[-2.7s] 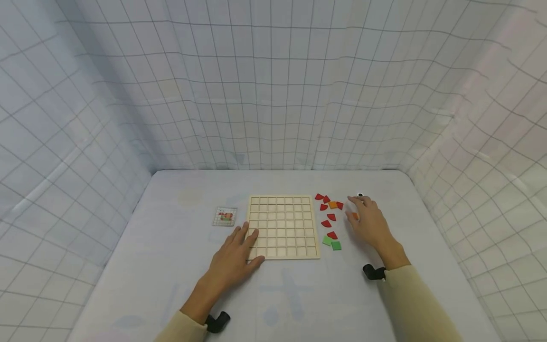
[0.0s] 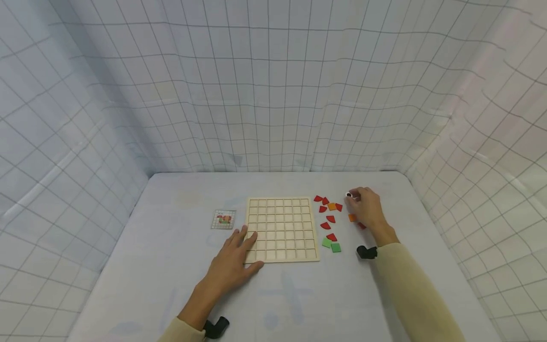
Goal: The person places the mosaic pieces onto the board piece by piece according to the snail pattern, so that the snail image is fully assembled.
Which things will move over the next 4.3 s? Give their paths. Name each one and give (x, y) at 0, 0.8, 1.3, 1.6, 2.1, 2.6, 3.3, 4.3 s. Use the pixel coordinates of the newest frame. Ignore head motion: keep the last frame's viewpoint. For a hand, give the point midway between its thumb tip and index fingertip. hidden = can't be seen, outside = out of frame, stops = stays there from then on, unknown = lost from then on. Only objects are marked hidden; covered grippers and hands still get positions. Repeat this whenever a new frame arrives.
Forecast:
white eye tile with black dot: (349, 195) (314, 196) (286, 203) (274, 206) (264, 209) stops
right hand: (339, 196) (304, 197) (276, 204) (263, 206) (253, 210) (253, 211) (251, 211) (268, 211)

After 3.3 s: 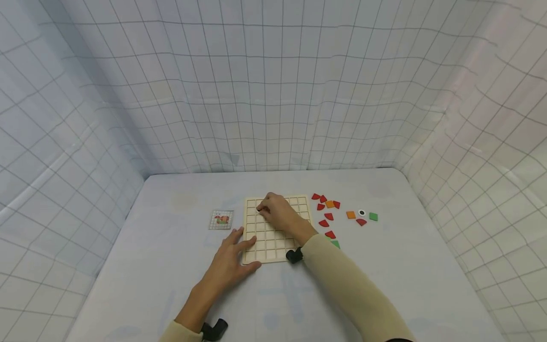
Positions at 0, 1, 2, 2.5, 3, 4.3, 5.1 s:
right hand: (249, 211) (266, 210) (311, 206) (335, 205) (352, 211) stops

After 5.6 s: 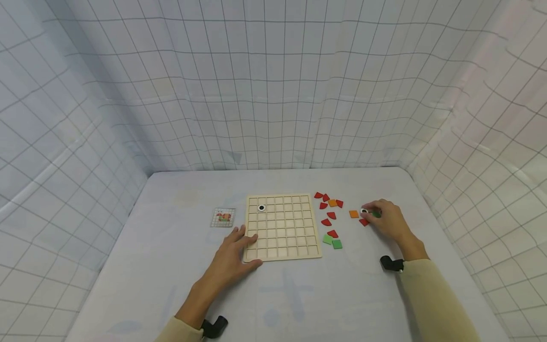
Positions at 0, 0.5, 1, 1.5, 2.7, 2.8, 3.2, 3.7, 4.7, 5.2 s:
white eye tile with black dot: (364, 211) (357, 208) (342, 205) (328, 205) (290, 201) (287, 202) (280, 202) (276, 202) (269, 207) (270, 207)
right hand: (353, 211) (347, 209) (332, 206) (317, 205) (279, 203) (276, 203) (269, 203) (265, 204) (259, 209) (259, 210)

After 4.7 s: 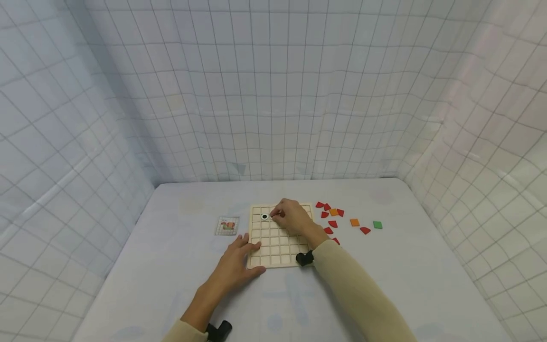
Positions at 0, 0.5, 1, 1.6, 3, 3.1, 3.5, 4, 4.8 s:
right hand: (263, 217) (262, 219) (266, 219) (292, 206) (309, 205) (308, 206) (308, 207) (309, 207) (305, 203)

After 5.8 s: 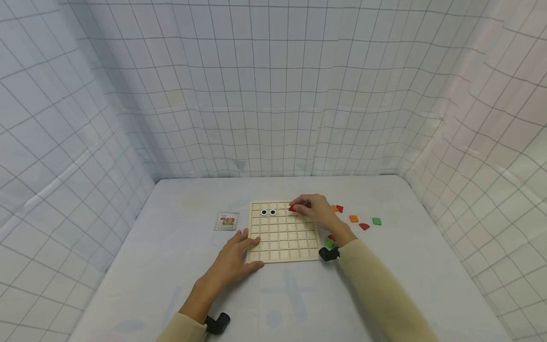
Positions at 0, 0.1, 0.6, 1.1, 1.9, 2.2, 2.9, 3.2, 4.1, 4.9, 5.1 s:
red quarter-circle tile: (292, 209) (287, 210) (271, 216) (266, 219) stops
right hand: (283, 207) (278, 208) (262, 213) (257, 215) (255, 217) (255, 217) (255, 220) (255, 221) (264, 217) (287, 210) (295, 209)

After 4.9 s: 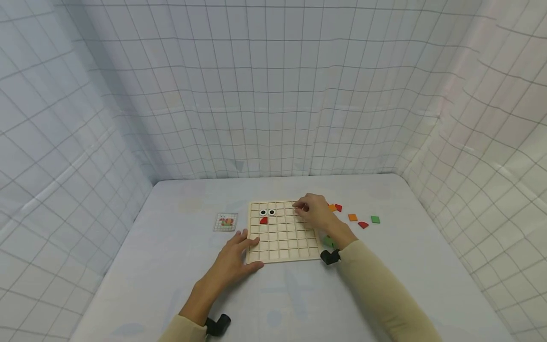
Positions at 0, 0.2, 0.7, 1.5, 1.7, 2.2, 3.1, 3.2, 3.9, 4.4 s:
red quarter-circle tile: hidden hidden hidden (321, 210) (321, 209) (321, 209) (324, 208) (324, 208) (307, 207) (286, 214)
right hand: (286, 209) (294, 209) (309, 209) (311, 211) (310, 211) (310, 213) (315, 208) (315, 207) (298, 206) (277, 212)

